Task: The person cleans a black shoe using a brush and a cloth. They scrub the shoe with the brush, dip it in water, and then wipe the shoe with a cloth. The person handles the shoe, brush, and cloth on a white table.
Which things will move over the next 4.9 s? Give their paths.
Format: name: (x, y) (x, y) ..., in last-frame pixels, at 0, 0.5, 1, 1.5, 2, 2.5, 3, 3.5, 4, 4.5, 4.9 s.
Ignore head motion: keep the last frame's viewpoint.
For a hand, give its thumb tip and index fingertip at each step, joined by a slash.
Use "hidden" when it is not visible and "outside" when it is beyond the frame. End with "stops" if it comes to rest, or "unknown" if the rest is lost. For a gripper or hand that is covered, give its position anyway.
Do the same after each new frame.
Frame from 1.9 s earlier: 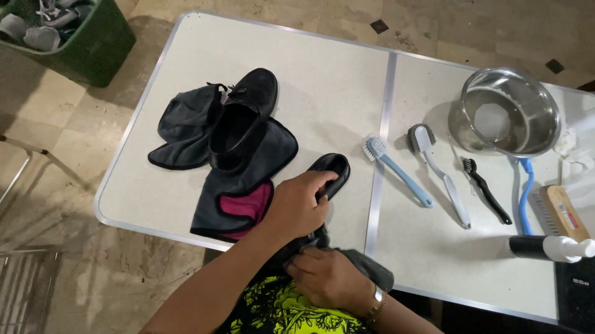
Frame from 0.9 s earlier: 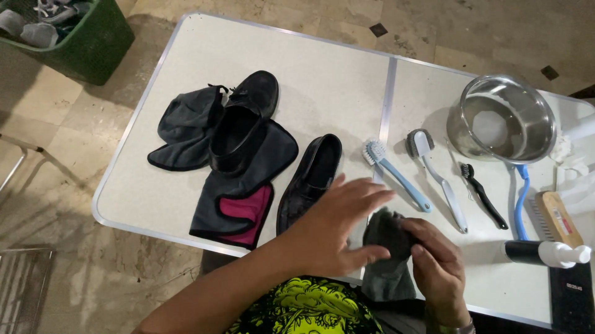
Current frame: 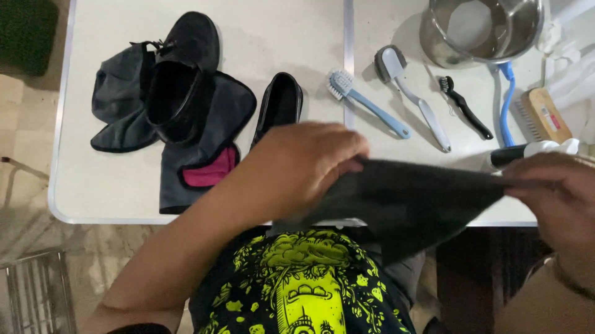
gray wiping cloth: (409, 202) (373, 175) (375, 169) (389, 184) (386, 186) (387, 185) (384, 180) (381, 181) stops
left hand: (356, 170)/(360, 162) (319, 201)/(332, 203) (321, 193)/(336, 171) (356, 178)/(369, 175) (347, 183)/(370, 173) (345, 173)/(356, 162) (336, 180)/(336, 167) (330, 188)/(336, 182) (325, 198)/(332, 203) (332, 197)/(344, 188) (331, 195)/(340, 163)
right hand: (502, 186)/(513, 177) (430, 207)/(410, 196) (393, 202)/(387, 189) (419, 214)/(410, 200) (426, 212)/(418, 203) (427, 208)/(421, 202) (447, 218)/(426, 203) (429, 193)/(427, 181) (428, 193)/(429, 181) (429, 195)/(429, 181) (397, 194)/(399, 161)

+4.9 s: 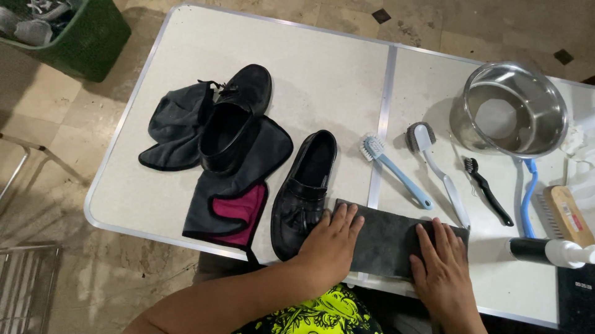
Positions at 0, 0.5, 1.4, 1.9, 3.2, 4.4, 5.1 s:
left hand: (349, 247)/(362, 216) (337, 233)/(363, 214) (331, 196)/(315, 192) (338, 201)/(313, 197) (334, 192)/(311, 200) stops

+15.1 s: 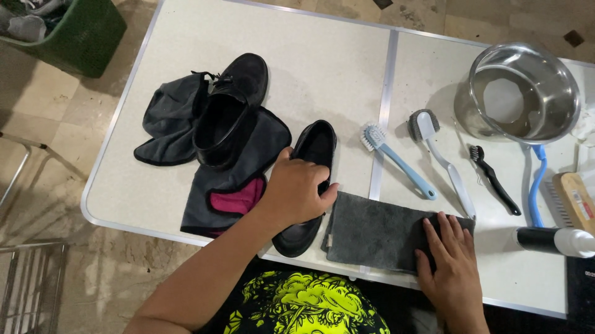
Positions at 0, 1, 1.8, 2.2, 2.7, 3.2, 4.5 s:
black leather loafer: (305, 188) (302, 187) (294, 182) (298, 180) (299, 176) (294, 185) (297, 181)
gray wiping cloth: (398, 234) (398, 234) (398, 234) (403, 240) (368, 221) (340, 230) (333, 230)
left hand: (337, 184)/(313, 191) (323, 181)/(302, 186) (292, 163)/(279, 176) (297, 167)/(289, 175) (297, 161)/(279, 173) (295, 164)/(269, 174) (294, 162)/(280, 176)
right hand: (420, 252)/(426, 220) (421, 253)/(426, 220) (417, 242)/(427, 209) (355, 215)/(358, 207) (317, 208)/(306, 193) (312, 218)/(306, 205) (263, 255)/(258, 251)

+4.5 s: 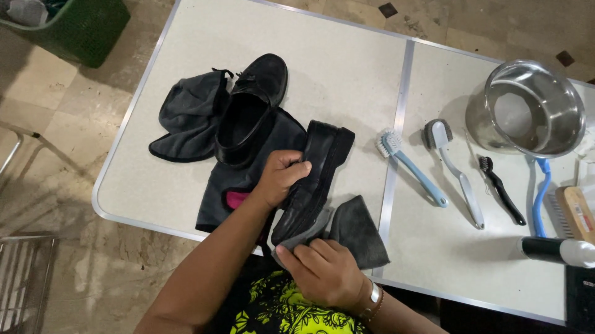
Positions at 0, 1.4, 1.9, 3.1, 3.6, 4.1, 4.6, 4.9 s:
right hand: (283, 255)/(279, 251) (282, 262)/(290, 245) (278, 259)/(285, 247) (288, 262)/(301, 250) (277, 257)/(287, 244) (285, 266)/(309, 224) (285, 266)/(283, 262) (290, 261)/(308, 236)

